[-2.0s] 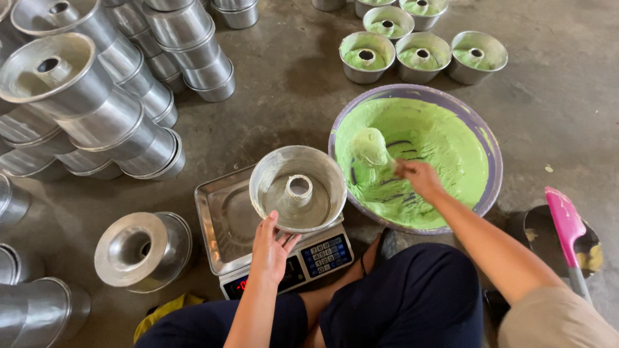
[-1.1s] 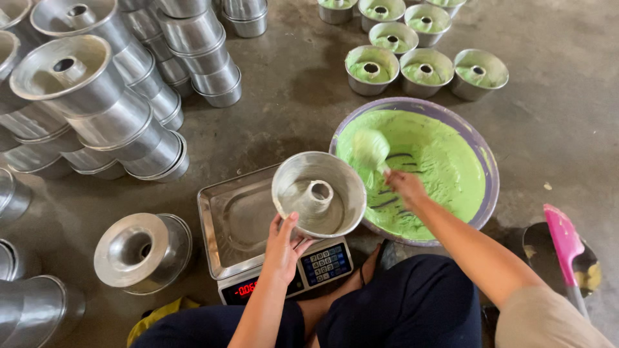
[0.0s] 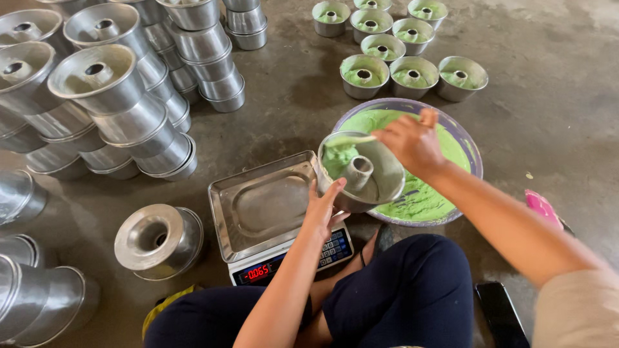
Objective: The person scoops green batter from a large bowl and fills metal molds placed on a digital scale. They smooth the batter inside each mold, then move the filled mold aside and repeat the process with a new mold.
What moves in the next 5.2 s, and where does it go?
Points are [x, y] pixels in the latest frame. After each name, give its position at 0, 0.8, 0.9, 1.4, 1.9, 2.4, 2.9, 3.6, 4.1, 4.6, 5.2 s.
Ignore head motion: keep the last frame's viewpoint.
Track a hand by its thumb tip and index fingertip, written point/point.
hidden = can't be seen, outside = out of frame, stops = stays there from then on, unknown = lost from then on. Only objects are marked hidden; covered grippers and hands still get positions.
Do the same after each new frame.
metal tube cake mold: [361, 171] [313, 177] [310, 175] [303, 172] [307, 179] [307, 174] [367, 168] [358, 168] [334, 167] [324, 168] [353, 168]
white batter-coated spatula: [356, 140] [414, 158] [386, 179] [375, 198] [400, 182] [369, 193] [377, 112] [367, 131] [415, 198] [387, 206] [394, 120]
left hand: [340, 183]/[319, 185] [285, 197]/[293, 195] [284, 196]/[289, 193] [279, 195]/[284, 194] [283, 201]/[288, 201] [288, 200]/[289, 197] [349, 180]/[343, 185] [337, 182]/[340, 190] [315, 194]/[316, 192] [303, 193]/[306, 192] [339, 190]/[341, 191]
right hand: [380, 137]/[373, 135] [425, 162]/[420, 167] [405, 170]/[400, 174] [392, 188]/[395, 190] [413, 179]/[410, 180] [375, 195]/[373, 196] [411, 114]/[406, 106] [396, 137]/[391, 133] [431, 195]/[428, 197] [396, 205]/[393, 204] [418, 134]/[415, 125]

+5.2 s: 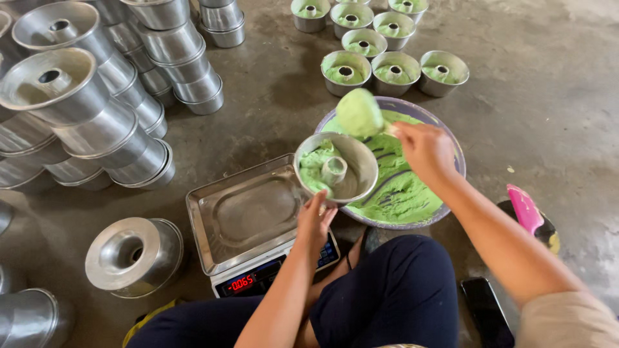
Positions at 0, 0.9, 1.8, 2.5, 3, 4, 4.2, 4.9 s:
metal tube cake mold: [336, 169] [246, 202] [254, 202] [254, 202] [255, 203] [258, 202] [254, 202] [251, 201]
white batter-coated spatula: [373, 121] [257, 173] [370, 193] [320, 166] [238, 196] [227, 190] [226, 186] [256, 173]
left hand: [322, 193]/[324, 193] [244, 218]/[249, 222] [217, 239]/[212, 233] [223, 230]/[218, 226] [238, 220]/[224, 211] [219, 207]/[213, 203] [215, 206]/[213, 202] [237, 221]/[237, 222]
right hand: [398, 135]/[395, 125] [268, 179]/[271, 174] [377, 188]/[382, 184] [337, 161]/[339, 161] [231, 182]/[231, 180] [232, 186]/[222, 178] [224, 167]/[226, 162] [258, 163]/[267, 161]

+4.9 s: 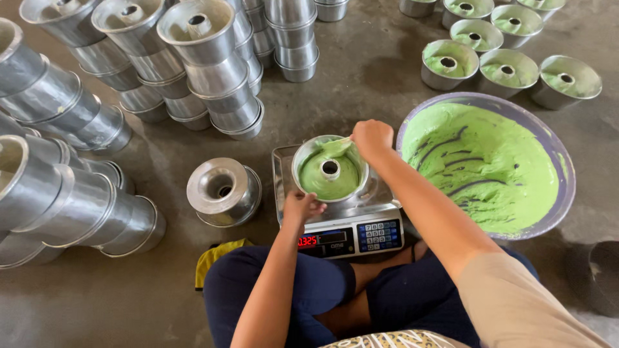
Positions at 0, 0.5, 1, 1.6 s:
metal tube cake mold: [330, 171] [330, 170] [334, 172] [318, 109]
white batter-coated spatula: [342, 145] [346, 149] [356, 157] [360, 70]
left hand: [314, 187]/[311, 188] [310, 185]/[307, 186] [313, 190]/[307, 191] [306, 114]/[307, 112]
right hand: [348, 136]/[356, 136] [354, 144]/[355, 144] [369, 159]/[370, 157] [368, 91]/[358, 91]

